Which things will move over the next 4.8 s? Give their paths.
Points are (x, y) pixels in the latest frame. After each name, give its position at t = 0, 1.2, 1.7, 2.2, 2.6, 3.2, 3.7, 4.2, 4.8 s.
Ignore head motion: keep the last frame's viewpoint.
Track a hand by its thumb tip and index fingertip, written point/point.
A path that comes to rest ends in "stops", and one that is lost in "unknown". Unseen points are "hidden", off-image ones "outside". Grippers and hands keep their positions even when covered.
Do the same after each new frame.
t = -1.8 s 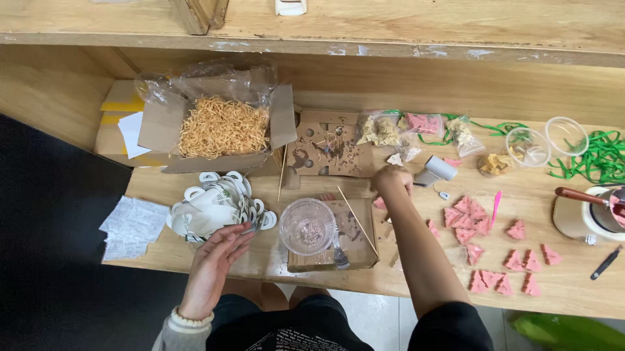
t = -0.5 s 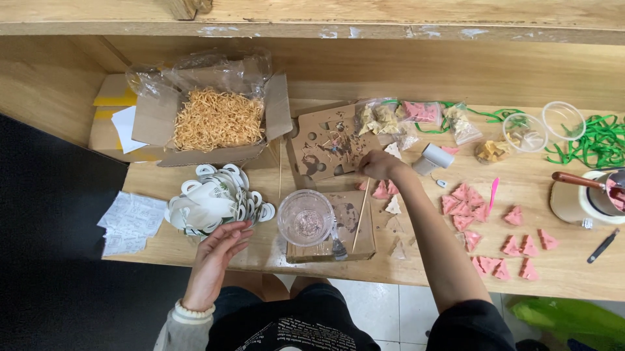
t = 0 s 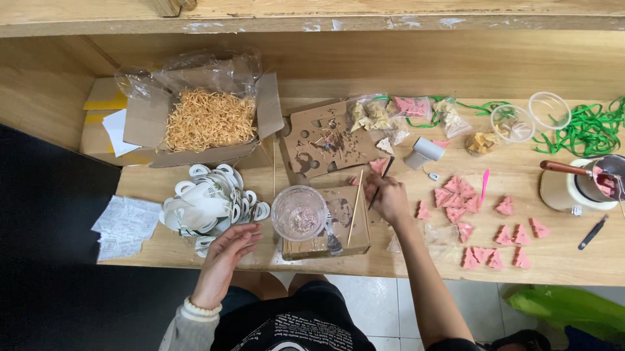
pink tree-shaped wax piece: hidden (384, 158) (285, 277) (221, 295) (237, 266) (246, 256) (250, 261) (250, 265) (269, 250)
thin black brush: (381, 182) (414, 188) hidden (395, 274) (386, 236) stops
wooden skewer: (355, 208) (355, 208) (355, 208) (355, 208) (355, 208) (355, 208) (355, 208) (360, 240) (373, 323)
left hand: (245, 235)/(256, 229) (225, 212)/(238, 203) (260, 266)/(300, 251) (191, 296)/(224, 279) (210, 264)/(239, 252) (221, 252)/(246, 241) (225, 257)/(252, 245) (223, 262)/(249, 251) (259, 266)/(274, 231)
right hand: (369, 191)/(372, 179) (392, 172)/(400, 164) (308, 314)/(298, 311) (397, 251)/(394, 238) (368, 216)/(380, 212) (357, 206)/(370, 214) (357, 210)/(370, 211) (375, 206)/(380, 214) (330, 265)/(332, 254)

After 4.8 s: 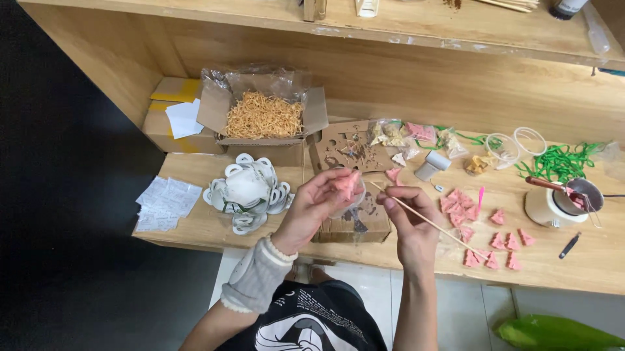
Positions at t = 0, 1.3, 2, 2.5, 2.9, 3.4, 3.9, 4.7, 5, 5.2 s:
pink tree-shaped wax piece: (347, 184) (350, 175) (349, 175) (348, 171) (352, 173) (354, 174) (350, 173) stops
wooden skewer: (430, 221) (409, 193) (407, 187) (399, 197) (400, 191) (399, 189) (395, 197) (404, 200) stops
left hand: (341, 193)/(350, 173) (351, 183)/(354, 168) (350, 182)/(355, 168) (344, 176)/(350, 164) (347, 177)/(352, 165) (348, 180)/(352, 167) (347, 179)/(351, 166) (350, 186)/(348, 170) stops
right hand: (388, 201)/(390, 193) (379, 174)/(377, 175) (377, 173)/(376, 175) (368, 176)/(372, 175) (374, 171)/(375, 172) (374, 170)/(376, 171) (366, 176)/(370, 175) (372, 180)/(372, 180) (371, 183)/(372, 183) (372, 186)/(375, 188)

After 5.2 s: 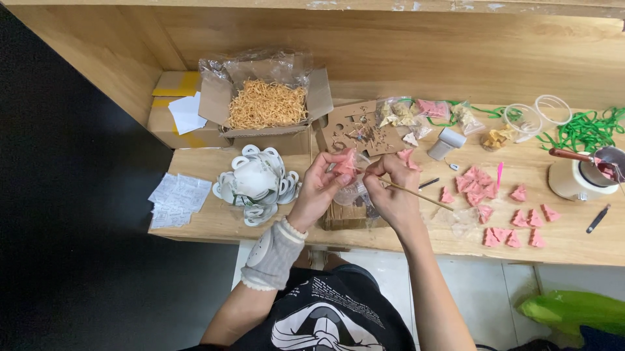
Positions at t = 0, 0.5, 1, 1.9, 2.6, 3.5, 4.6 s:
wooden skewer: (404, 189) (405, 190) (409, 193) (418, 191) (417, 184) (398, 189) (401, 193)
right hand: (371, 174)/(375, 176) (371, 174)/(375, 176) (372, 176)/(375, 178) (379, 172)/(379, 172) (379, 165)/(378, 165) (362, 171)/(363, 172) (366, 167)/(367, 170)

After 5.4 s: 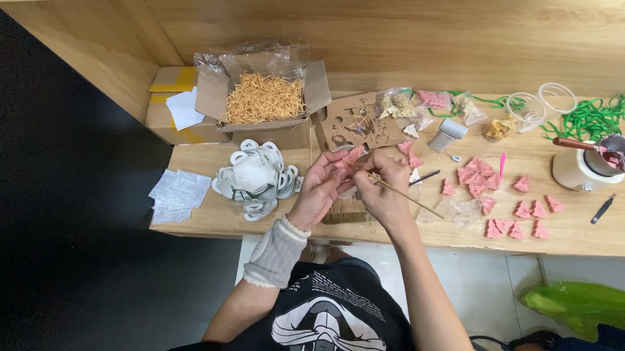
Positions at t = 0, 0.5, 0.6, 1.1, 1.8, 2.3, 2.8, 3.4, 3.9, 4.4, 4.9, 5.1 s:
pink tree-shaped wax piece: (351, 158) (351, 156) (349, 157) (347, 156) (348, 156) (353, 157) (347, 168) (347, 162) (347, 165) (345, 163) (313, 163) (314, 169)
wooden skewer: (398, 192) (391, 196) (392, 195) (387, 200) (389, 202) (399, 190) (406, 185) (399, 197) (399, 196) (395, 192) (402, 191) (384, 177)
left hand: (341, 169)/(347, 155) (343, 170)/(345, 157) (344, 171)/(345, 155) (345, 172)/(341, 154) (344, 171)/(344, 153) (345, 177)/(344, 156) (336, 167)/(351, 151) (325, 160)/(343, 143) (330, 162)/(348, 148) (329, 162)/(347, 148) (296, 162)/(308, 145) (304, 170)/(313, 152)
right hand: (358, 168)/(362, 173) (357, 171)/(360, 175) (354, 171)/(359, 175) (351, 177)/(353, 179) (352, 173)/(359, 177) (358, 175)/(361, 178) (359, 172)/(365, 177) (351, 176)/(353, 181) (353, 178)/(357, 183) (345, 177)/(347, 174) (398, 188)/(403, 197) (385, 190)/(396, 202)

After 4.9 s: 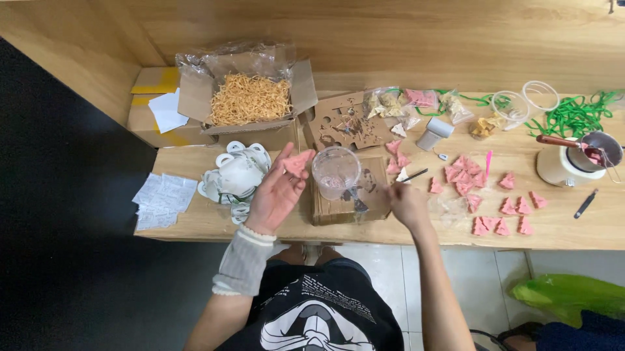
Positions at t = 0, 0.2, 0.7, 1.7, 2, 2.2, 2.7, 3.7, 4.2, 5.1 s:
pink tree-shaped wax piece: (298, 164) (299, 170) (341, 164) (342, 174) hidden hidden hidden hidden hidden (338, 161)
wooden skewer: (388, 190) (370, 175) (374, 166) stops
clear plastic fork with gray grip: (358, 203) (358, 203) (357, 201) (372, 184) (367, 181) (366, 181) hidden hidden hidden hidden
left hand: (280, 163)/(292, 145) (289, 170)/(298, 152) (339, 171)/(339, 151) (333, 176)/(332, 172) (344, 176)/(342, 172) (349, 177)/(348, 174) (296, 187)/(296, 184) (337, 182)/(336, 180) (340, 177)/(339, 175) (327, 150)/(338, 153)
right hand: (385, 186)/(390, 195) (372, 189)/(384, 201) (362, 203)/(363, 218) (382, 191)/(382, 204) (374, 186)/(376, 199) (371, 183)/(374, 196) (345, 188)/(354, 153) (339, 183)/(356, 156) (329, 183)/(358, 161) (326, 192)/(359, 163)

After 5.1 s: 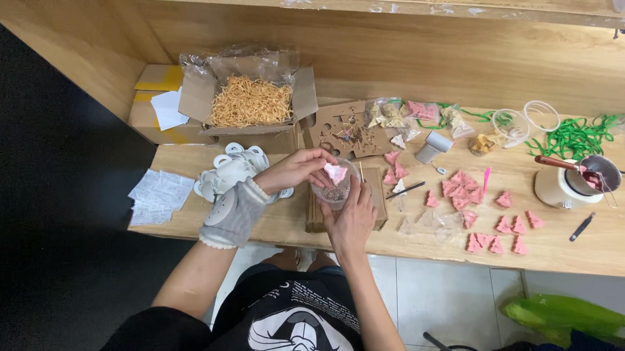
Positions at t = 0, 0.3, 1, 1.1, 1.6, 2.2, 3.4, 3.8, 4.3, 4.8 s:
clear plastic fork with gray grip: hidden hidden hidden (348, 213) (351, 212) (428, 178) (365, 179) (389, 171) (403, 181) (390, 175)
left hand: (324, 162)/(335, 166) (328, 161)/(339, 164) (351, 170)/(345, 149) (351, 173)/(338, 142) (343, 192)/(345, 160) (343, 188)/(344, 151) (340, 194)/(343, 147) (337, 179)/(345, 152) (343, 178)/(344, 173) (330, 187)/(336, 162)
right hand: (321, 203)/(355, 176) (333, 190)/(359, 174) (342, 178)/(350, 158) (355, 182)/(365, 164) (347, 212)/(348, 229) (440, 182)/(430, 195) (385, 172)/(391, 186) (405, 169)/(407, 183) (429, 182)/(426, 194) (404, 170)/(397, 178)

